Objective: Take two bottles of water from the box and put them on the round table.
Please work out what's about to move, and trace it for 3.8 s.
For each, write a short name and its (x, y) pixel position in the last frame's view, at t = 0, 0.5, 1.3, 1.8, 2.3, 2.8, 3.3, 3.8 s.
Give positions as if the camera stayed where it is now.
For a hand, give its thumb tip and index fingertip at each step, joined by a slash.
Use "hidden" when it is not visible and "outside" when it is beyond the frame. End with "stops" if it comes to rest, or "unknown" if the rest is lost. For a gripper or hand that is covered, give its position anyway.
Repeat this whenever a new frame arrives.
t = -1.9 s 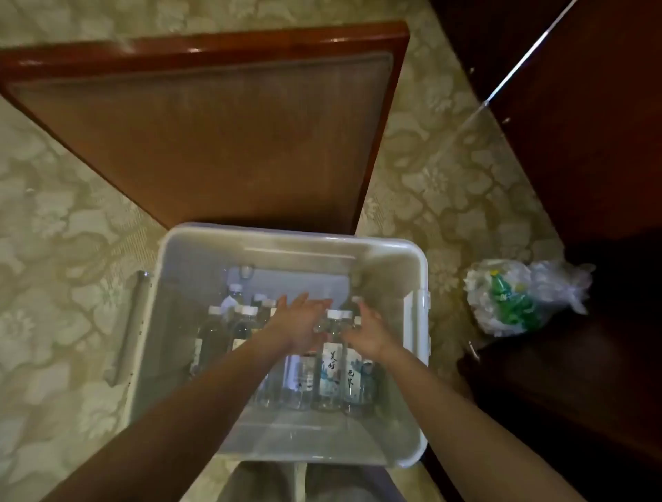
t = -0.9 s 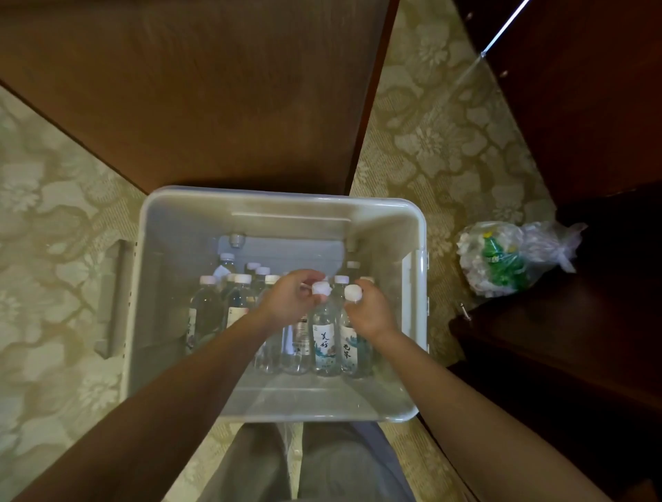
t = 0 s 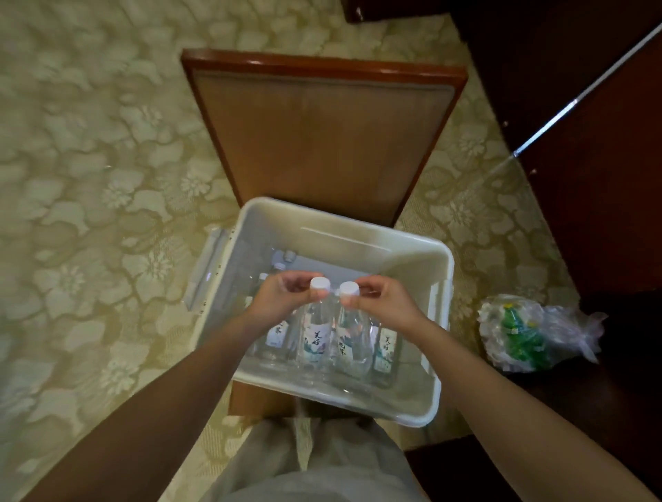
clear water bottle with white cap: (316, 326) (15, 441) outside outside outside outside outside outside
clear water bottle with white cap: (352, 331) (62, 434) outside outside outside outside outside outside
left hand: (324, 296)/(323, 279) (35, 337)/(36, 312) outside outside outside outside outside outside
right hand: (344, 306)/(346, 291) (68, 337)/(94, 303) outside outside outside outside outside outside

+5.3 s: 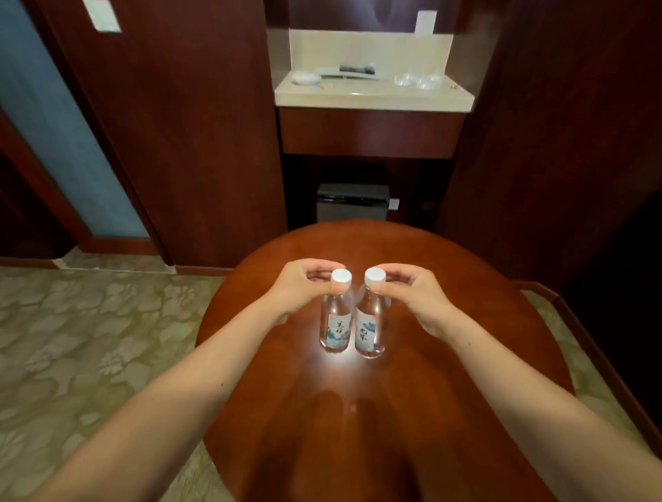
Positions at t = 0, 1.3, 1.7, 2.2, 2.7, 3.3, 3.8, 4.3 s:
clear water bottle with white cap: (337, 314) (339, 306) (338, 305) (337, 303) (339, 299) (339, 299) (339, 299) hidden
clear water bottle with white cap: (372, 315) (364, 290) (365, 292) (364, 297) (363, 299) (363, 299) hidden hidden
left hand: (342, 293)/(341, 272) (341, 303)/(339, 270) (342, 307)/(338, 272) (341, 306)/(337, 273) (344, 326)/(318, 283) (434, 421)/(439, 357) outside unknown
right hand: (371, 291)/(372, 274) (360, 296)/(368, 267) (357, 302)/(368, 274) (358, 311)/(365, 278) (366, 329)/(391, 289) (462, 424)/(498, 373) outside unknown

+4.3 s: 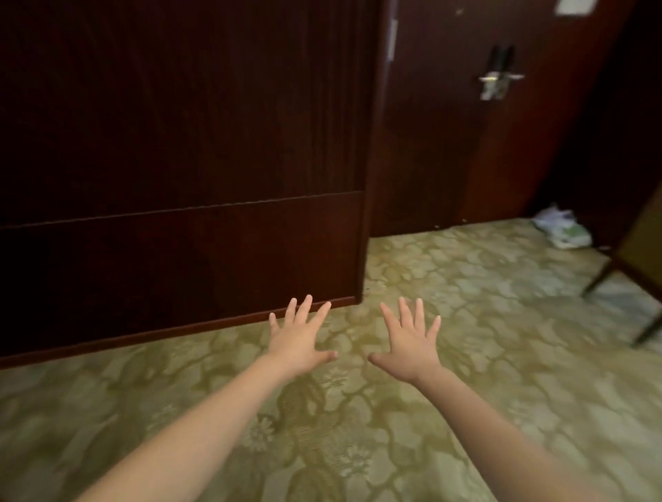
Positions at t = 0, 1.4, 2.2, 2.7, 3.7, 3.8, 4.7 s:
left hand: (342, 352)/(328, 299) outside outside outside outside outside outside
right hand: (367, 350)/(383, 297) outside outside outside outside outside outside

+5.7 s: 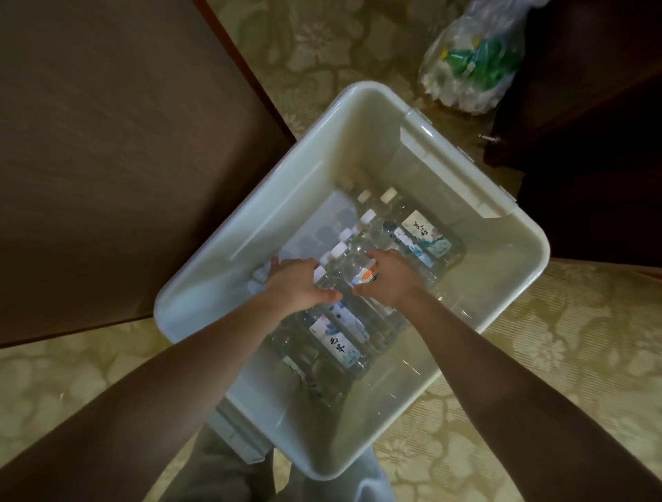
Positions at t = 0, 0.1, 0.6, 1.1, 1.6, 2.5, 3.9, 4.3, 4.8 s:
clear water bottle with white cap: (349, 313) (349, 311) (361, 304) (355, 307) (287, 329) outside outside hidden hidden
clear water bottle with white cap: (370, 279) (369, 280) (382, 275) (386, 271) (340, 298) outside outside outside outside
left hand: (343, 293)/(319, 264) (344, 293)/(319, 266) (358, 292)/(339, 253) (360, 304)/(347, 258) (294, 311)/(272, 269) outside outside unknown
right hand: (353, 287)/(365, 251) (353, 287)/(365, 253) (364, 277)/(379, 253) (372, 269)/(386, 246) (322, 298)/(338, 261) outside outside outside outside

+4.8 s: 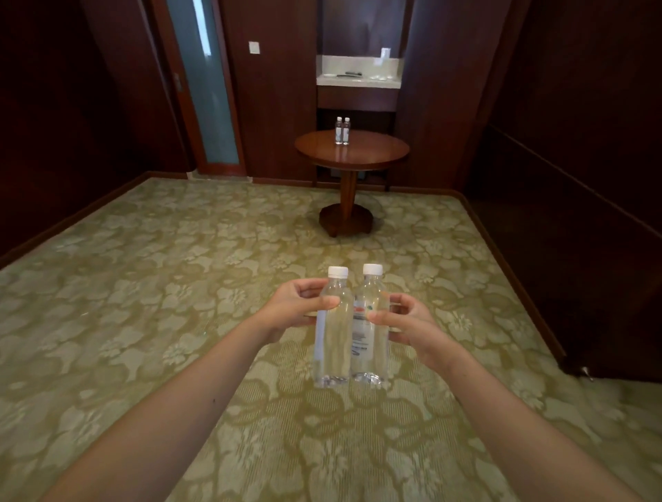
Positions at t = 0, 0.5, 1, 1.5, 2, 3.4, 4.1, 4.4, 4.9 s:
clear water bottle with white cap: (334, 329) (341, 232) (354, 179) (354, 149) (360, 133) stops
clear water bottle with white cap: (370, 327) (363, 232) (370, 180) (367, 150) (371, 134) (371, 128) stops
left hand: (339, 301)/(335, 281) (343, 214)/(340, 205) (355, 166)/(350, 162) (356, 140)/(354, 136) (361, 125)/(359, 123) stops
right hand: (366, 318)/(376, 301) (360, 226)/(366, 219) (367, 174)/(370, 171) (365, 146)/(369, 144) (369, 131)/(372, 130) (370, 129)/(373, 124) (369, 128)/(371, 127) (370, 124)/(372, 125) (369, 122)/(372, 124)

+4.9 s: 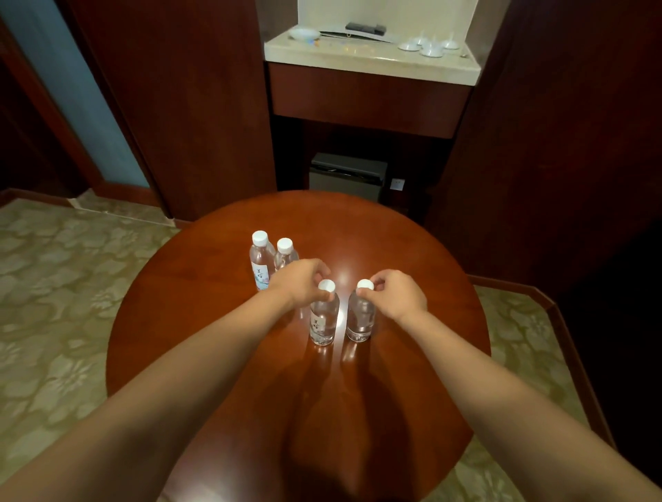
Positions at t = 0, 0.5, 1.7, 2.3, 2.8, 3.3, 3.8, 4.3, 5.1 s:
clear water bottle with white cap: (324, 314) (323, 313) (325, 310) (314, 282) (310, 275) stops
clear water bottle with white cap: (361, 312) (354, 313) (353, 313) (339, 293) (334, 283) stops
left hand: (331, 296)/(328, 278) (326, 295)/(332, 279) (326, 290)/(329, 279) (319, 267)/(317, 252) (313, 261)/(312, 244) (311, 258)/(307, 248) (309, 271)/(314, 231) (315, 318)/(308, 266) outside
right hand: (358, 289)/(369, 288) (364, 299)/(353, 284) (357, 305)/(353, 287) (339, 279)/(340, 267) (333, 268)/(335, 255) (335, 269)/(336, 255) (330, 280)/(344, 242) (333, 323)/(340, 263) outside/(179, 433)

